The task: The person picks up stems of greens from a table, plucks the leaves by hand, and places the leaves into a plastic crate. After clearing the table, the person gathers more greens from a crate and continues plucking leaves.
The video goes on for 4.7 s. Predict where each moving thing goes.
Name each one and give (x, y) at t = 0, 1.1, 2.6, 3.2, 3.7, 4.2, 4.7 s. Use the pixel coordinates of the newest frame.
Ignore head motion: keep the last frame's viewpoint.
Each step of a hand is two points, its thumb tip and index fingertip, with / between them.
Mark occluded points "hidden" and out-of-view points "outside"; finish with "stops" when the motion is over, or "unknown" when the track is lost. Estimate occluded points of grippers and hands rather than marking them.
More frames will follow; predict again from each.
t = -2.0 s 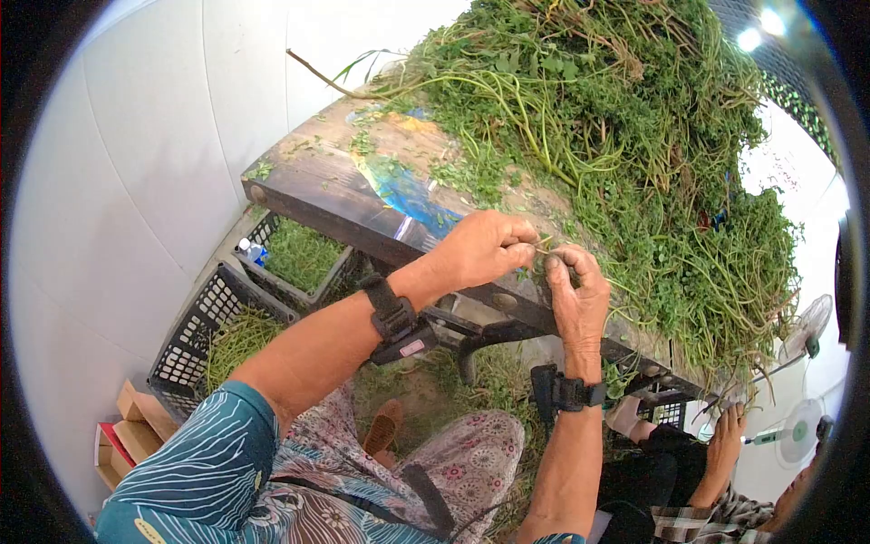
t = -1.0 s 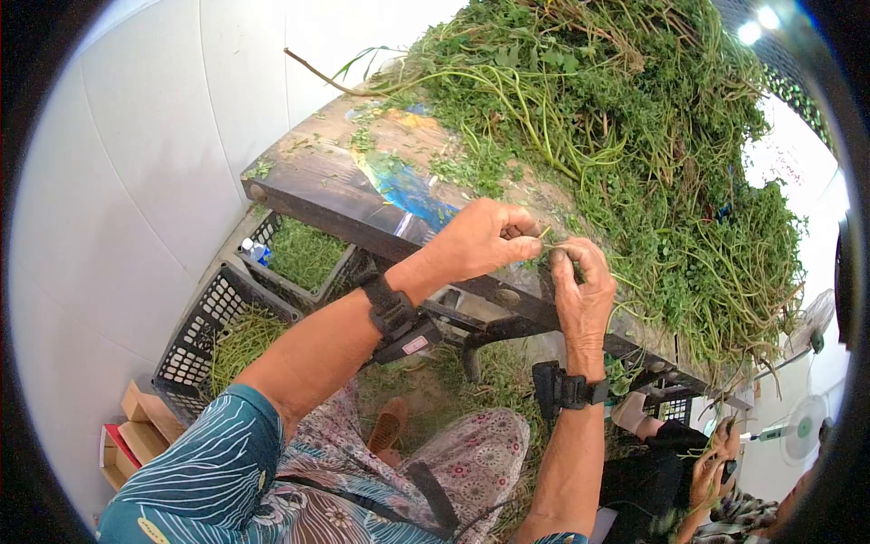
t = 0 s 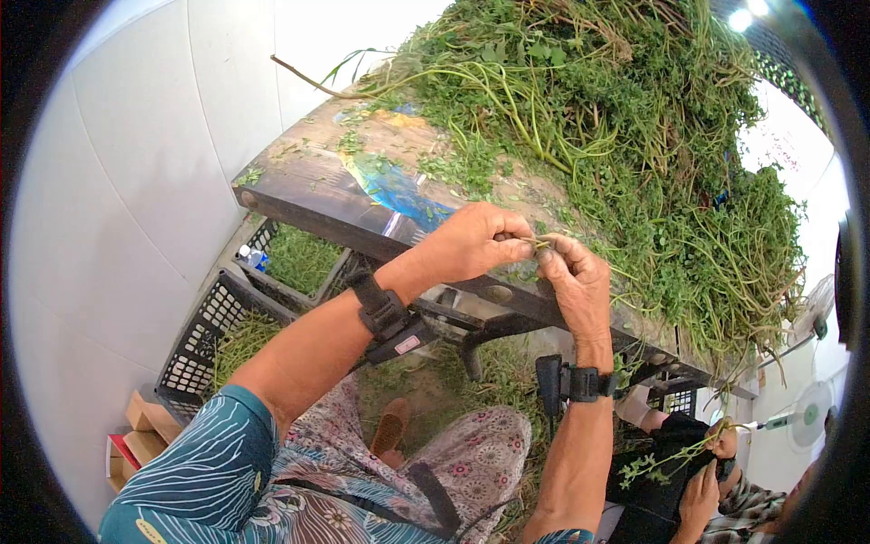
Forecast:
small thin green sprig: (536, 242) (574, 247) (425, 386) (418, 431) (418, 394) (414, 396) (425, 423)
left hand: (525, 252)/(519, 249) (521, 224)/(521, 242) (423, 400)/(435, 384) (410, 432)/(405, 438) (402, 410)/(396, 421) (401, 415)/(392, 421) (415, 441)/(410, 456)
right hand: (547, 254)/(542, 242) (600, 237)/(594, 235) (434, 406)/(435, 364) (419, 418)/(416, 411) (474, 406)/(470, 398) (426, 423)/(426, 410) (437, 425)/(443, 385)

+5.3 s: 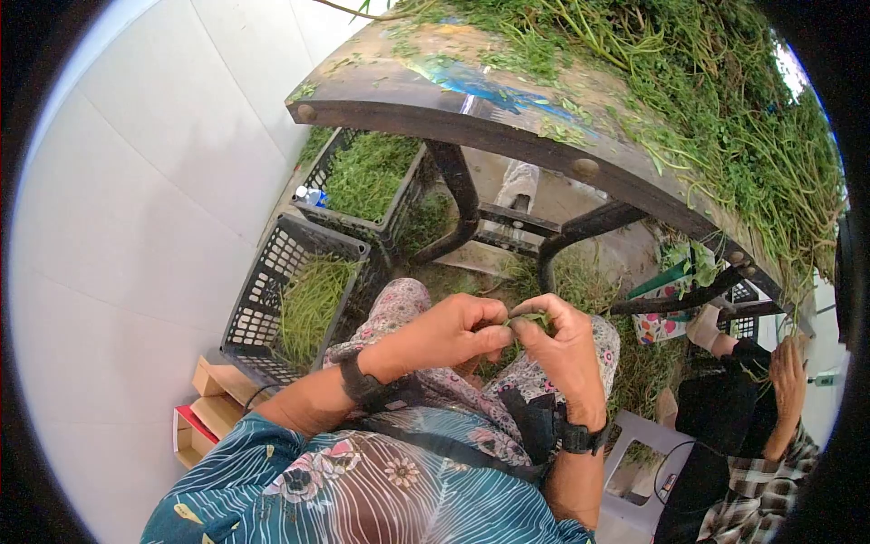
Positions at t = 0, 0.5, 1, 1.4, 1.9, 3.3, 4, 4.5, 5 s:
small thin green sprig: (527, 320) (515, 319) (525, 313) (502, 304) (491, 294) (468, 286) (265, 221) hidden hidden
small tuft of leaves: hidden hidden hidden (634, 316) (613, 309) (597, 317) (595, 315) (470, 295) hidden
left hand: (508, 332)/(497, 347) (511, 329)/(490, 351) (511, 323)/(490, 342) (494, 319)/(485, 339) (486, 295)/(506, 287) (460, 270)/(483, 275) (268, 217)/(273, 212) (466, 271)/(487, 279) (373, 187)/(394, 189)
right hand: (523, 323)/(519, 314) (525, 320)/(520, 301) (531, 315)/(521, 304) (637, 301)/(637, 285) (612, 308)/(615, 290) (608, 310)/(604, 303) (606, 309)/(599, 299) (505, 272)/(499, 264) (546, 290)/(540, 286)

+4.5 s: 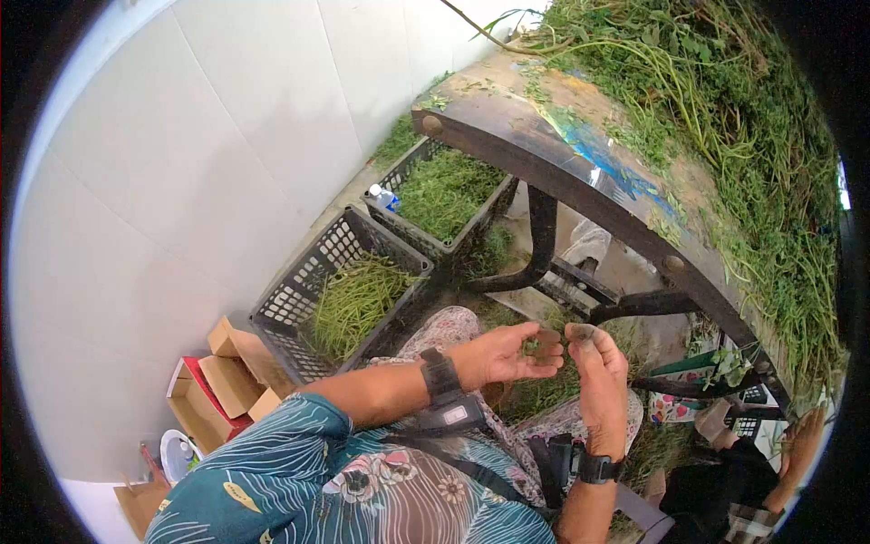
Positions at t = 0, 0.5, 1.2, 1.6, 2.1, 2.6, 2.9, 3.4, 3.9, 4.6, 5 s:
long branching leafy stem: (669, 84) (669, 84) (669, 84) (669, 84) (678, 80) (690, 75) (761, 76) hidden (763, 114) (681, 208) (667, 265)
left hand: (540, 324)/(555, 336) (467, 216)/(485, 223) (598, 147)/(600, 157) (604, 142)/(601, 143) (614, 152)/(609, 149) (613, 151)/(610, 149) (612, 151)/(609, 148) (613, 150)/(609, 148) (614, 153)/(612, 149) (630, 349)/(632, 355) (599, 409)/(599, 404)
right hand: (584, 340)/(578, 330) (607, 361)/(602, 357) (743, 334)/(736, 327) (749, 249)/(737, 241) (712, 134)/(714, 128) (723, 132)/(725, 139) (815, 143)/(805, 141) unknown

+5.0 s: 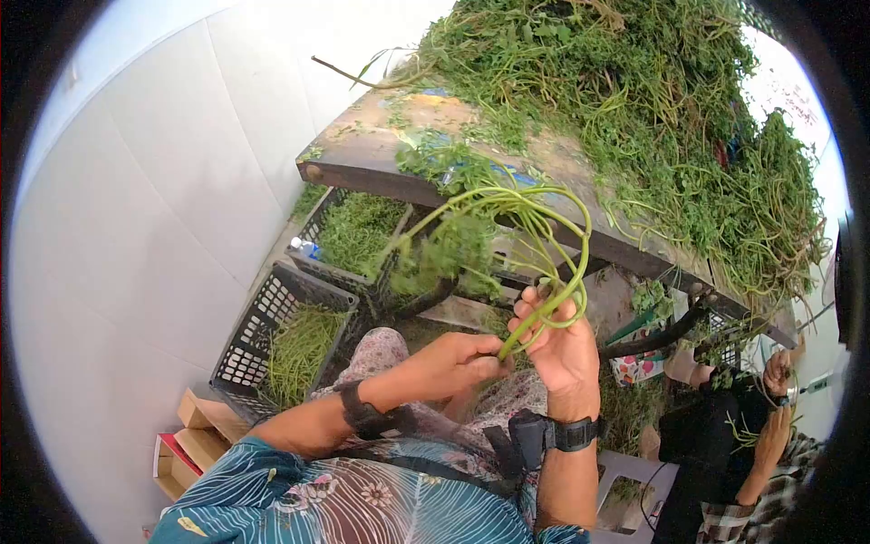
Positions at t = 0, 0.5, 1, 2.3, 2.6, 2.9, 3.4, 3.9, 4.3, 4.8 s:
long branching leafy stem: (523, 224) (504, 252) (517, 253) (605, 319) (562, 299) (525, 293) (470, 283) (491, 280) (452, 278) (513, 261)
left hand: (501, 367)/(505, 365) (479, 340)/(492, 323) (453, 303)/(455, 315) (345, 206)/(369, 225) (331, 200)/(356, 212) (368, 218)/(394, 232) (405, 240)/(427, 255) (457, 280)/(462, 304) (386, 217)/(399, 230) (386, 274)/(391, 282)
right hand: (565, 290)/(545, 288) (504, 312)/(500, 300) (544, 263)/(517, 253) (629, 305)/(617, 303) (552, 301)/(539, 298) (483, 316)/(470, 307) (453, 321)/(452, 329) (480, 310)/(475, 319) (438, 338)/(434, 343) (507, 304)/(506, 294)

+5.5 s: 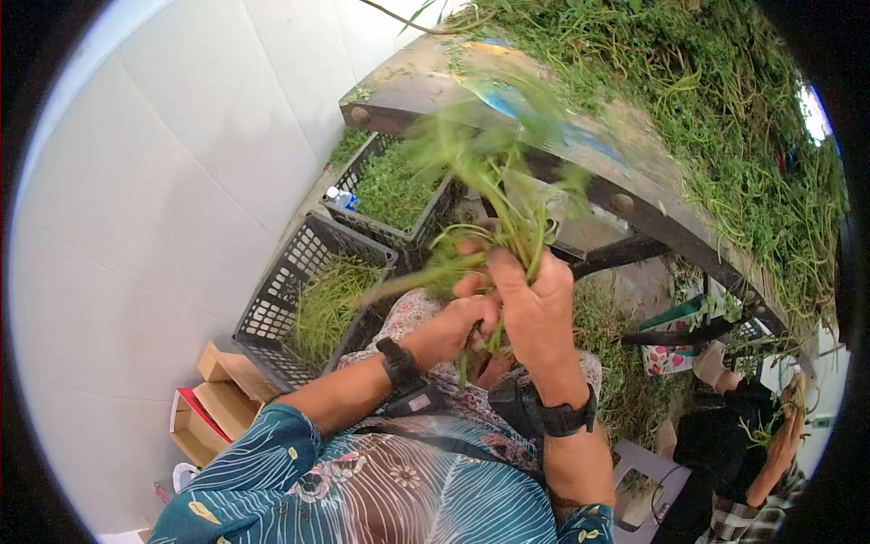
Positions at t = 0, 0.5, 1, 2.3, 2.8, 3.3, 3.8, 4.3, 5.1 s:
long branching leafy stem: (510, 218) (525, 254) (629, 289) (590, 301) (599, 299) (611, 296) (592, 284) (585, 292) (583, 293)
left hand: (493, 301)/(499, 309) (494, 273)/(508, 285) (487, 266)/(502, 282) (542, 336)/(542, 349) (535, 345)/(539, 348) (530, 345)/(535, 348) (544, 331)/(550, 328) (534, 327)/(534, 326) (536, 344)/(535, 344)
right hand: (512, 245)/(494, 239) (530, 279)/(521, 273) (649, 297)/(636, 307) (610, 302)/(586, 297) (616, 302)/(601, 292) (619, 304)/(612, 289) (579, 308)/(572, 296) (615, 301)/(603, 299) (593, 294)/(577, 285)

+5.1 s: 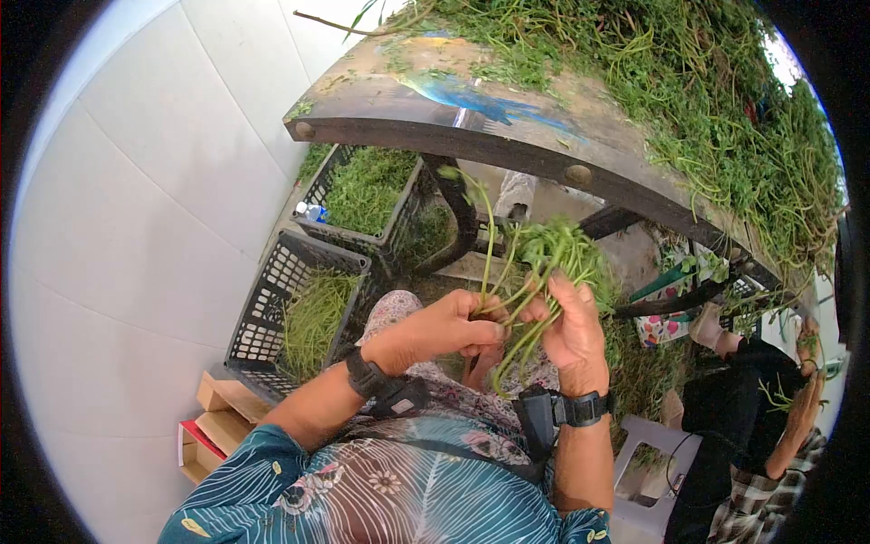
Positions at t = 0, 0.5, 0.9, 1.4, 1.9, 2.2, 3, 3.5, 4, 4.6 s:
long branching leafy stem: (546, 275) (560, 275) (567, 251) (562, 243) (537, 260) (555, 256) (575, 270) (575, 279) (565, 285) (524, 275)
left hand: (503, 334)/(504, 334) (512, 322)/(510, 332) (503, 299)/(502, 308) (486, 277)/(493, 284) (510, 327)/(490, 349) (508, 333)/(506, 342) (509, 307)/(512, 327) (489, 270)/(499, 289) (444, 224)/(448, 228) (427, 214)/(431, 222)
right hand: (557, 274)/(541, 267) (577, 267)/(564, 265) (533, 283)/(520, 275) (565, 259)/(551, 262) (515, 302)/(500, 281) (525, 281)/(518, 274) (552, 265)/(541, 256) (576, 270)/(564, 282) (553, 284)/(546, 282) (492, 311)/(489, 305)

